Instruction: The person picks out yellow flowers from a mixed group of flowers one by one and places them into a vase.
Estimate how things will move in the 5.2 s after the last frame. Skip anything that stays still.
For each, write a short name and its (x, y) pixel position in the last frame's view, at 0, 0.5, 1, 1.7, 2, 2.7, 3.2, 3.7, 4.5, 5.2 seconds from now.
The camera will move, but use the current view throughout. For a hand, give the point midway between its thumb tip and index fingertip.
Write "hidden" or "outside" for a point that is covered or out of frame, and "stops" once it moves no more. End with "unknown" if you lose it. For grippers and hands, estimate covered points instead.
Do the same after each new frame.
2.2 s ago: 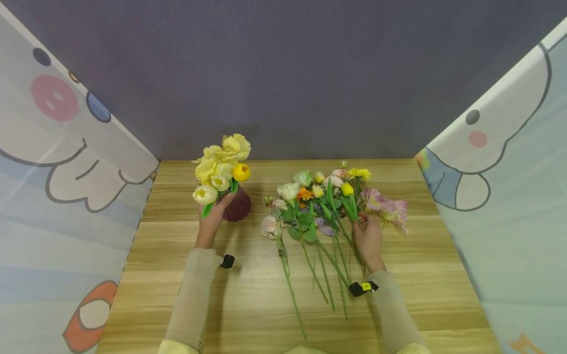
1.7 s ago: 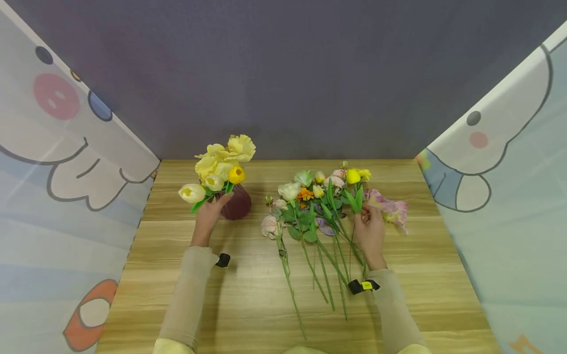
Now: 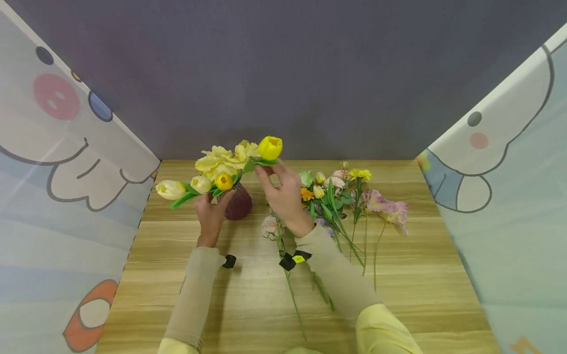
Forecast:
bright yellow tulip: (263, 155) (240, 164) stops
pale yellow rose: (293, 203) (293, 203) (293, 203) (293, 203) (293, 203) (295, 210) (296, 195) (323, 149) (369, 135) (303, 148)
right hand: (252, 166) (240, 195) (263, 210) (288, 219) (296, 221) (294, 224) (298, 208) (315, 171) (334, 151) (275, 159)

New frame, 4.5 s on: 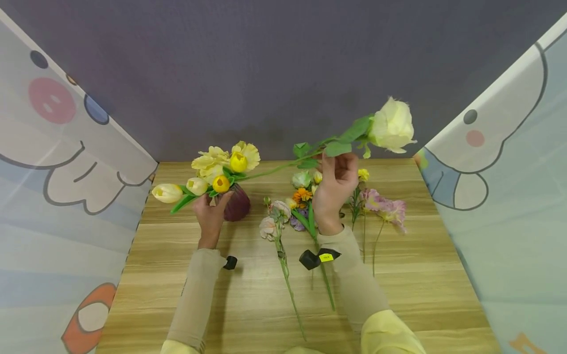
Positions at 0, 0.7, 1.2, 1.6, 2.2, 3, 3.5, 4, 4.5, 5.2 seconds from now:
pale yellow rose: (363, 135) (299, 148) (260, 129) (212, 134) (236, 152) (243, 143) stops
right hand: (331, 151) (272, 160) (250, 150) (232, 148) (236, 169) (244, 172) (269, 196) (291, 211) (316, 220) (341, 220)

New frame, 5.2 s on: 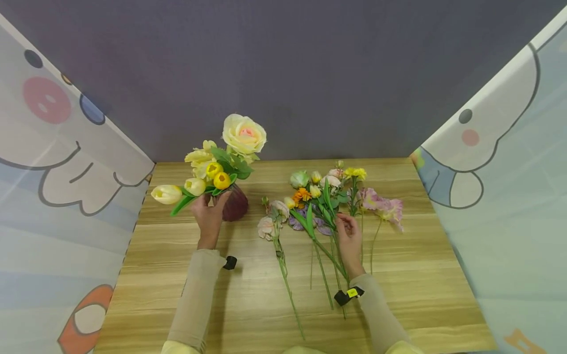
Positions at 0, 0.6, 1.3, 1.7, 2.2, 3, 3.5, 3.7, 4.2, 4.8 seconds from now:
orange marigold: (301, 196) (302, 197) (305, 193) (311, 175) (345, 131) (250, 149) (228, 172) (229, 175) (225, 180) (232, 179)
right hand: (339, 220) (333, 226) (336, 224) (337, 211) (312, 179) (238, 171) (225, 181) (226, 181) (229, 181) (240, 199)

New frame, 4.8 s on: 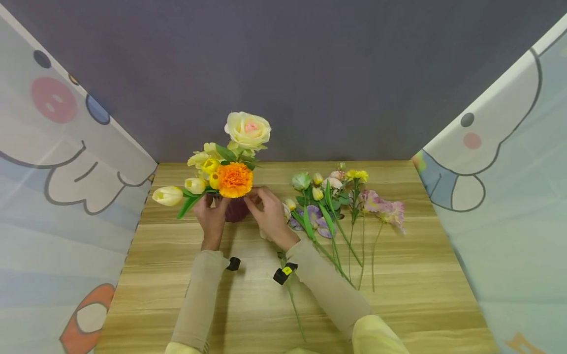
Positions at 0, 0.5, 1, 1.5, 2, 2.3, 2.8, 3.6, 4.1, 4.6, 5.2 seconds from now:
bright yellow tulip: (210, 166) (210, 166) (216, 167) (220, 166) (225, 165) (230, 160) stops
pale yellow rose: (245, 138) (245, 138) (238, 127) (233, 120) (224, 118) (211, 118) (206, 118) (197, 120) stops
orange marigold: (234, 180) (234, 180) (244, 169) (246, 160) (247, 151) (242, 142) (240, 139) (232, 136) stops
cream tulip: (295, 210) (295, 210) (295, 210) (298, 213) (297, 212) (301, 205) (341, 154) (368, 134) (365, 127) (327, 131) (280, 136)
left hand: (219, 190) (219, 187) (217, 187) (218, 186) (220, 191) (227, 187) (228, 194) stops
right hand: (242, 199) (278, 221) (309, 234) (312, 241) (310, 238) (313, 233) (330, 197) (321, 150) (314, 146) (284, 157) (253, 165)

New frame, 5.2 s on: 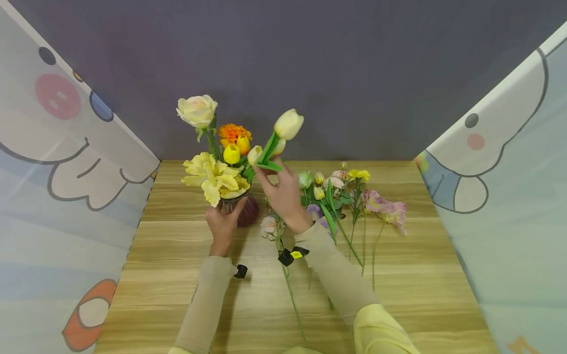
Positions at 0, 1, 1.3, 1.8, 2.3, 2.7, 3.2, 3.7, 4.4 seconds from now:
cream tulip: (282, 135) (261, 170) stops
cream tulip: (322, 200) (322, 200) (322, 200) (322, 200) (322, 200) (322, 200) (321, 200) (322, 202) (326, 180)
right hand: (254, 164) (246, 185) (255, 192) (288, 207) (316, 219) (329, 226) (334, 229) (335, 229) (336, 209)

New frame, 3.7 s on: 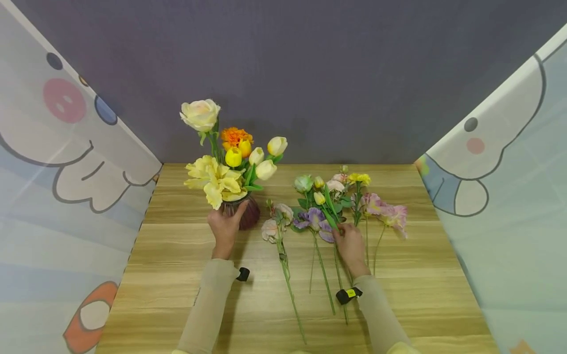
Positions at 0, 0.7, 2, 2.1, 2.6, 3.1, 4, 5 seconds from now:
cream tulip: (322, 205) (327, 182) (368, 166) (359, 172) (320, 159) (250, 165) (234, 184) (237, 183)
right hand: (336, 232) (337, 211) (324, 176) (316, 179) (292, 170) (250, 181) (248, 195) (305, 213)

